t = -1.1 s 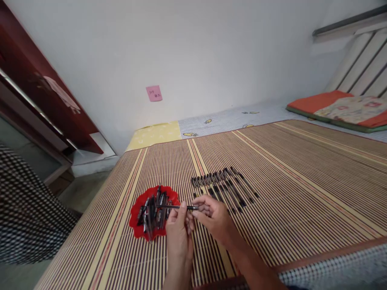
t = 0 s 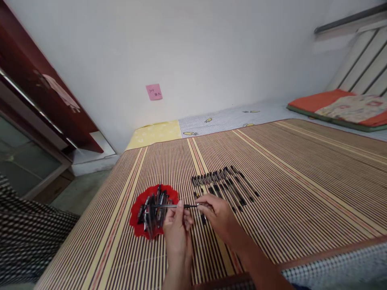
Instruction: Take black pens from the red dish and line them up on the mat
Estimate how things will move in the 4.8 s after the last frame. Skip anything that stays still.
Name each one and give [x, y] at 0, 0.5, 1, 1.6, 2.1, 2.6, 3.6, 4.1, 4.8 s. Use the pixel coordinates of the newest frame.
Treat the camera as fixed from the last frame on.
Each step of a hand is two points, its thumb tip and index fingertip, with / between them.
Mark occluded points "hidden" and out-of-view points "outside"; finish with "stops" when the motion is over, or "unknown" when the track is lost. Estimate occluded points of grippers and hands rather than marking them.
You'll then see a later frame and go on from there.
black pen: [175, 206] [179, 203] [173, 207] [175, 206] [176, 207] [177, 207] [200, 209] hidden hidden
left hand: [182, 200]/[180, 209] [191, 201]/[188, 198] [185, 202]/[182, 203] [188, 203]/[185, 203] [190, 204]/[186, 205] [192, 205]/[188, 207] [207, 213]/[200, 211] [223, 211]/[216, 209] outside
right hand: [201, 205]/[194, 203] [207, 199]/[205, 194] [203, 202]/[199, 197] [201, 206]/[196, 202] [202, 204]/[196, 202] [201, 205]/[192, 204] [214, 210]/[213, 207] [215, 203]/[215, 206] [234, 196]/[235, 201]

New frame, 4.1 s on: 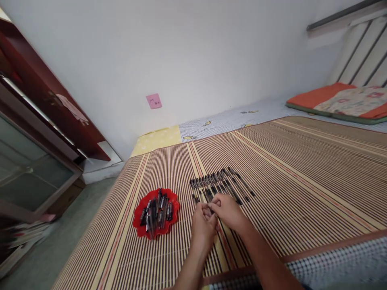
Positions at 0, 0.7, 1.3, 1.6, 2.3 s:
left hand: [218, 211]/[211, 209] outside outside/[191, 273] outside/[191, 269] outside/[214, 270]
right hand: [211, 204]/[211, 207] [225, 196]/[227, 201] [299, 263]/[298, 257] [285, 263]/[290, 263] [259, 258]/[258, 253]

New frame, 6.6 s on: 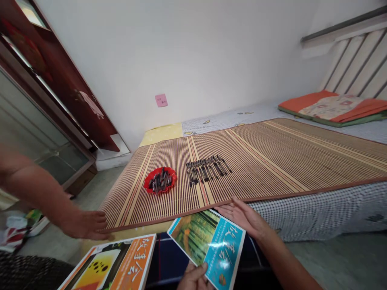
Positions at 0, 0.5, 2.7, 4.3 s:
blue-green magazine: [207, 244] [203, 220] hidden hidden
left hand: [205, 260]/[200, 244] [215, 219]/[212, 213] [225, 205]/[231, 207] [225, 205]/[231, 207]
right hand: [229, 197]/[221, 200] [226, 203]/[222, 206] [275, 195]/[275, 192] unknown

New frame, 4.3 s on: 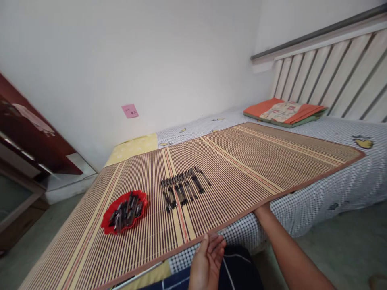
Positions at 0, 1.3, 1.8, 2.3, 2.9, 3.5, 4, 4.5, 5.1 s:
left hand: [208, 233]/[214, 235] [209, 230]/[216, 233] [209, 230]/[217, 233] [151, 278]/[152, 261] outside/[108, 269] [105, 289]/[108, 266] [132, 252]/[135, 244] [161, 196]/[165, 190] [171, 207]/[174, 196]

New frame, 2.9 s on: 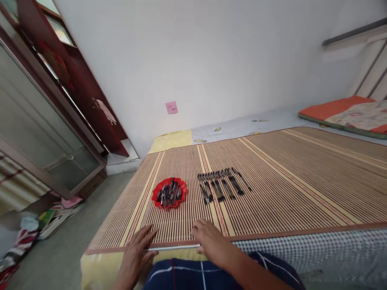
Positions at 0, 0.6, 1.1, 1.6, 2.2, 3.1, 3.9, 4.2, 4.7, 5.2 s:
black pen: hidden hidden hidden hidden hidden [203, 200] [206, 199] [208, 190] [206, 203] [206, 203]
left hand: [155, 248]/[157, 230] [154, 244]/[157, 228] [179, 224]/[180, 219] [203, 185]/[207, 181] [210, 197]/[213, 189] [204, 187]/[203, 193] [209, 192]/[209, 198] [210, 189]/[208, 196] [209, 188]/[211, 197] [210, 190]/[213, 198]
right hand: [196, 251]/[193, 240] [194, 247]/[192, 239] [223, 209]/[221, 212] [224, 170]/[223, 172] [216, 192]/[218, 193] [206, 184]/[207, 190] [210, 181]/[211, 186] [208, 183]/[211, 189] [209, 183]/[210, 188] [213, 182]/[211, 184]

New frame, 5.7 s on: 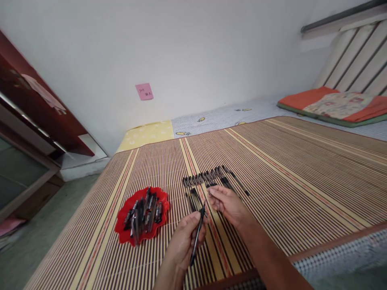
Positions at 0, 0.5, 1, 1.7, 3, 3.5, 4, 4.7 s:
black pen: [197, 236] [196, 234] [183, 232] [187, 235] [189, 235] [189, 237] [190, 220] [188, 228]
thin pen refill: hidden hidden [225, 185] [201, 211] [202, 214] [203, 217] [200, 208] [216, 185]
left hand: [201, 213]/[206, 222] [199, 212]/[204, 222] [190, 206]/[196, 217] [200, 216]/[197, 223] [205, 217]/[199, 224] [203, 218]/[200, 224] [207, 217]/[199, 223] [190, 207]/[195, 206]
right hand: [208, 190]/[207, 194] [204, 198]/[204, 202] [234, 177]/[237, 181] [204, 194]/[206, 197] [203, 197]/[207, 201] [205, 200]/[205, 204] [201, 205]/[197, 206] [218, 185]/[218, 183]

